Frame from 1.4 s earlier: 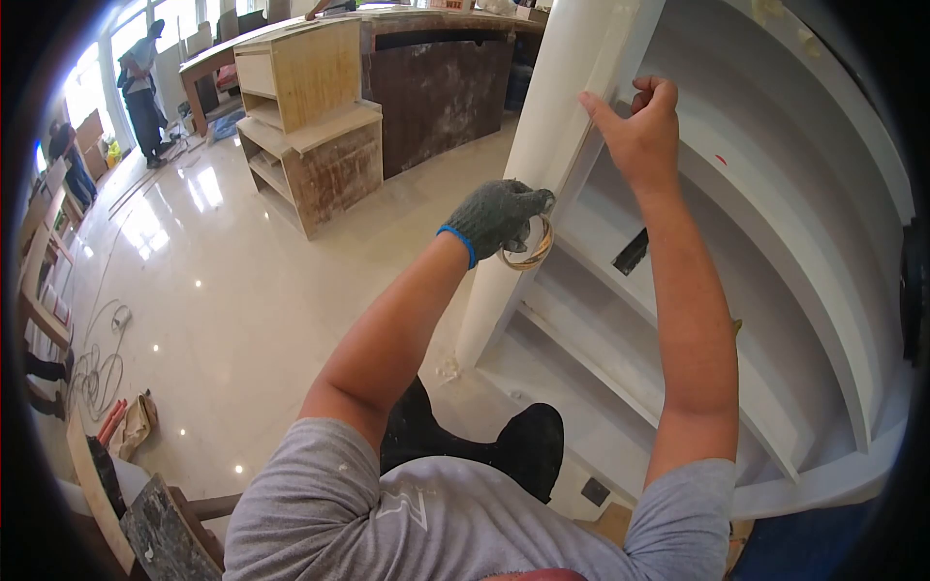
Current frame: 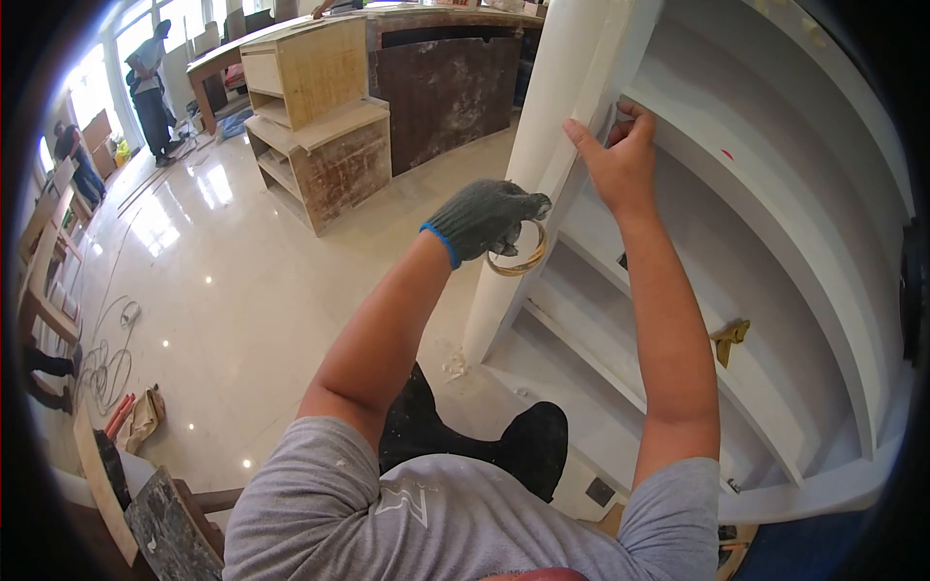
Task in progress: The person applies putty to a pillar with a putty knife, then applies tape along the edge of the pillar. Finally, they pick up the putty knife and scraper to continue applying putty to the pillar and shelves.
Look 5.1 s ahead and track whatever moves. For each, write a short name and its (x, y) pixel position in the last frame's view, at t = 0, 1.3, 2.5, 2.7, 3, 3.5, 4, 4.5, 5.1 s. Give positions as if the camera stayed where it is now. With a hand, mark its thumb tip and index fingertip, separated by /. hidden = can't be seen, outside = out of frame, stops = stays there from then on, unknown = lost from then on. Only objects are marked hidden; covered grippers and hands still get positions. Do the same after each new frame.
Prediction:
roll of masking tape: (516, 248) (527, 243) (536, 233) (531, 241) (530, 252) (529, 240) stops
left hand: (544, 213)/(530, 218) (542, 203)/(547, 215) (544, 195)/(544, 204) (537, 199)/(537, 206) (533, 211)/(533, 218) (542, 204)/(534, 214) (548, 201)/(539, 216) stops
right hand: (568, 128)/(623, 112) (624, 147)/(657, 129) (581, 117)/(639, 111) (581, 117)/(636, 112) (582, 106)/(634, 108) (579, 100)/(635, 106) (582, 103)/(634, 112) (575, 117)/(627, 117) (570, 124)/(620, 122)

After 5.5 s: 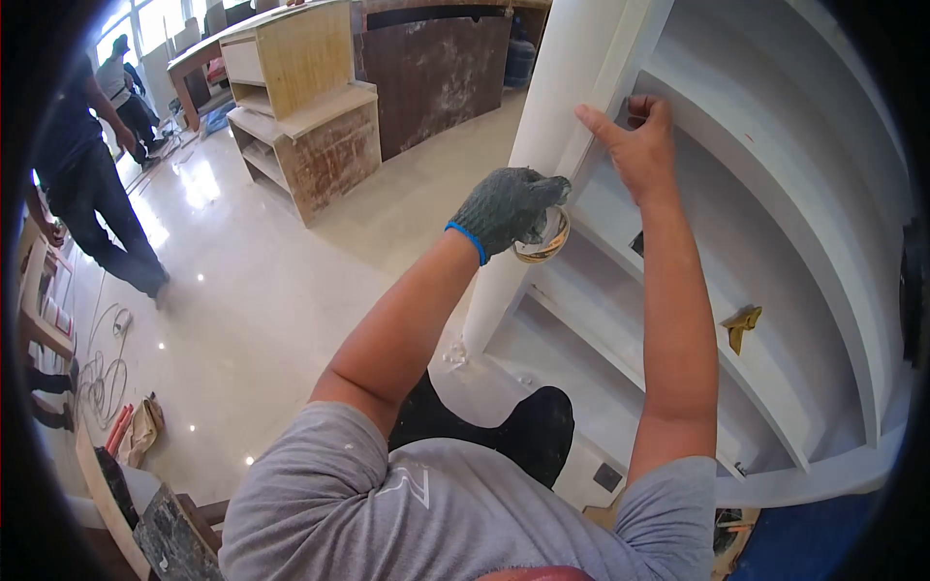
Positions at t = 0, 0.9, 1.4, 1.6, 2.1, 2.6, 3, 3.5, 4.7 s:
roll of masking tape: (541, 235) (538, 238) (535, 238) (536, 238) (523, 239) (542, 250) (532, 270) hidden hidden
left hand: (566, 190)/(548, 208) (569, 188)/(557, 207) (566, 192)/(552, 208) (567, 193)/(554, 211) (554, 201)/(547, 199) (533, 222)/(518, 200) (523, 240)/(521, 231) (542, 230)/(522, 243) (537, 227)/(521, 237)
right hand: (579, 111)/(632, 107) (580, 115)/(632, 105) (571, 138)/(627, 117) (571, 144)/(625, 119) (568, 150)/(625, 116) (559, 164)/(620, 121) stops

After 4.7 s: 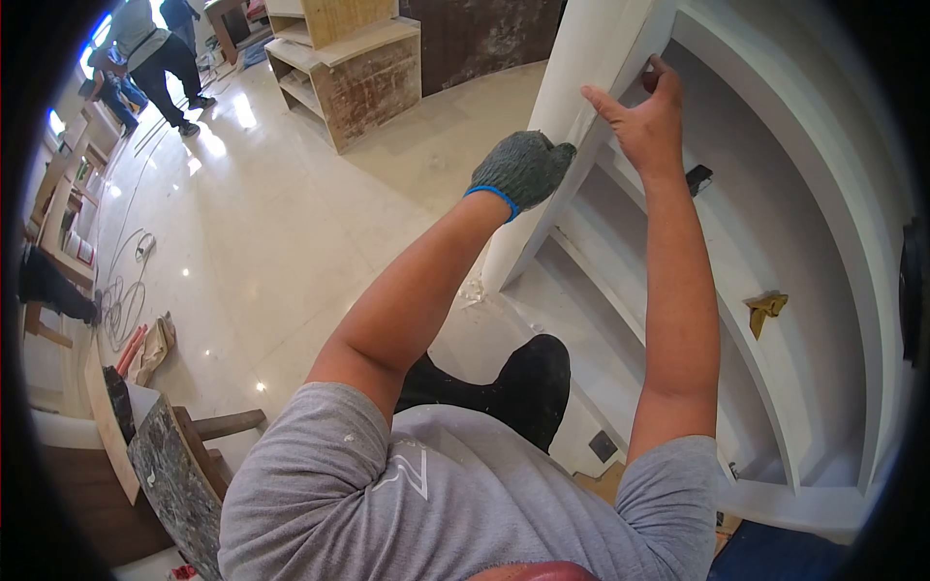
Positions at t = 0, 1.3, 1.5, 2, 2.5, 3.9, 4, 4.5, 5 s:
left hand: (562, 156)/(546, 167) (570, 172)/(559, 175) (551, 173)/(539, 168) (554, 201)/(545, 180) (558, 189)/(541, 185) (566, 175)/(538, 185) (566, 179)/(535, 190) (560, 186)/(552, 193) (555, 183)/(552, 184)
right hand: (586, 92)/(653, 63) (572, 137)/(634, 97) (571, 134)/(633, 92) (572, 136)/(636, 97) (567, 136)/(635, 95) (573, 141)/(630, 95) (572, 144)/(630, 96) (562, 155)/(626, 106) (561, 159)/(623, 110)

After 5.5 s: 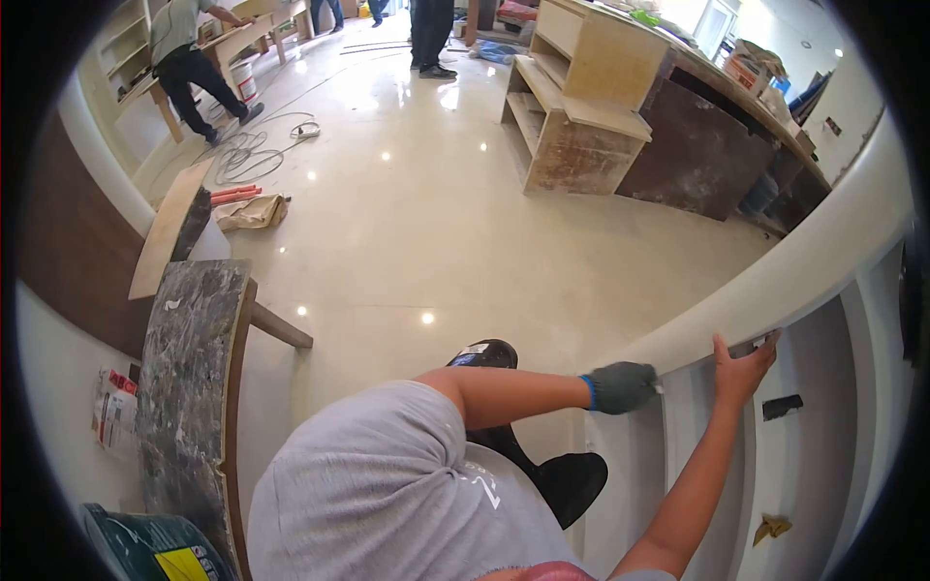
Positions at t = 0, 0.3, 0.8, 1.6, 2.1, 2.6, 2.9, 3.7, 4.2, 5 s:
roll of masking tape: (575, 375) (522, 372) (494, 374) (508, 295) (500, 160) (543, 406) (545, 410) hidden hidden (575, 383)
left hand: (654, 390)/(647, 382) (548, 341)/(543, 349) (514, 345)/(514, 346) (512, 263)/(511, 276) (494, 142)/(485, 114) (555, 407)/(553, 390) (555, 407)/(550, 391) (558, 405)/(550, 391) (558, 410)/(551, 392) (574, 389)/(586, 357)
right hand: (723, 337)/(781, 326) (726, 337)/(777, 326) (727, 332)/(778, 324) (726, 336)/(780, 325) (721, 339)/(777, 332) (716, 337)/(777, 332) (716, 340)/(778, 328) (793, 368)/(788, 364) (791, 362)/(784, 365) (798, 368)/(785, 377)

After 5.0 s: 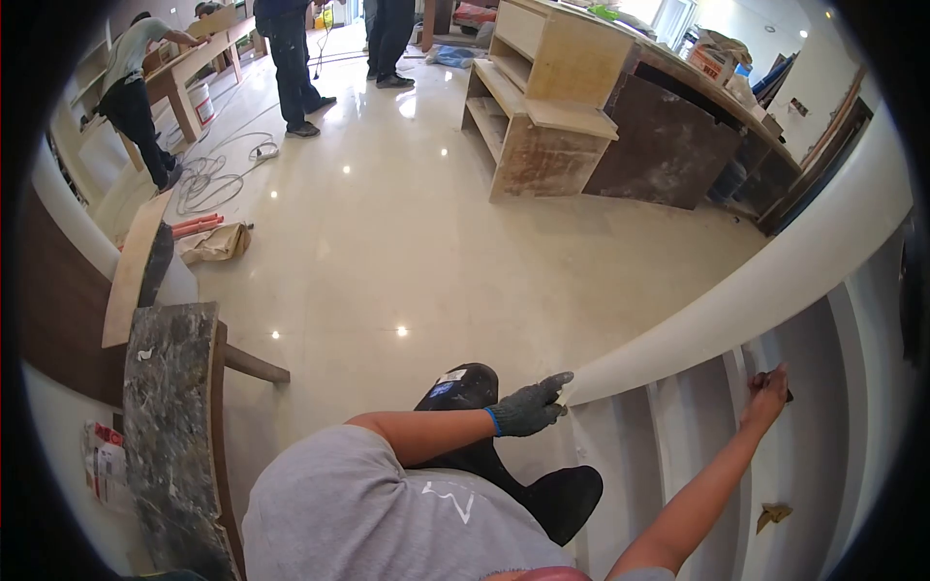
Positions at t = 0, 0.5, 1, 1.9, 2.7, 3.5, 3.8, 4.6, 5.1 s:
roll of masking tape: (559, 402) (570, 409) (580, 415) (562, 413) (565, 440) (545, 429) (609, 422) (789, 453) (778, 458)
left hand: (559, 409)/(568, 375) (573, 409)/(578, 371) (585, 417)/(597, 380) (571, 417)/(580, 379) (571, 448)/(582, 410) (557, 436)/(565, 395) (620, 428)/(635, 382) (770, 361)/(778, 281) (739, 353)/(738, 276)
right hand: (783, 365)/(770, 375) (774, 358)/(763, 372) (653, 404)/(649, 405) (706, 371)/(724, 371) (578, 434)/(580, 422) (606, 396)/(608, 390) (636, 417)/(631, 406) (786, 456)/(790, 454) (788, 462)/(790, 460)

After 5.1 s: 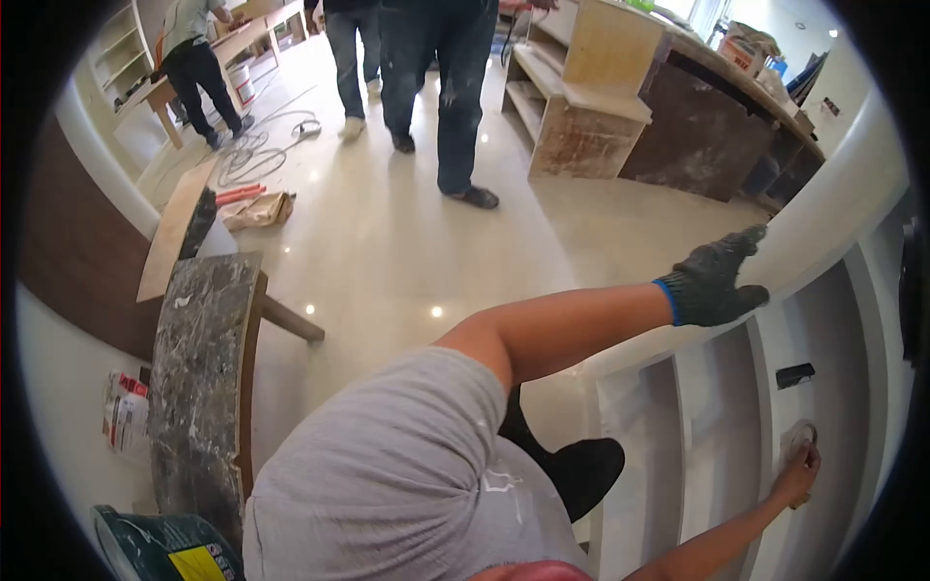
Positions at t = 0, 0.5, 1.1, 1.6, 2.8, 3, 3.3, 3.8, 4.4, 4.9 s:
wide metal scraper with white putty: hidden hidden hidden hidden (900, 353) (789, 360) (733, 376) (761, 394) (724, 411) (809, 425)
black-handled metal putty knife: hidden hidden hidden hidden (881, 313) (755, 334) (708, 349) (645, 312) (701, 385) (753, 303)
left hand: (756, 300)/(751, 224) outside (878, 218)/(858, 126) (858, 254)/(848, 161) (825, 293)/(827, 229) (752, 351)/(753, 356) (695, 364)/(698, 373) (636, 341)/(642, 316) (706, 387)/(708, 377) (746, 312)/(744, 298)
right hand: (809, 444)/(811, 445) (809, 458)/(812, 457) (821, 449)/(806, 459) (864, 434)/(860, 441) (888, 382)/(875, 378) (779, 388)/(765, 389) (739, 394)/(730, 396) (774, 419)/(767, 409) (751, 421)/(746, 407) (826, 433)/(821, 422)

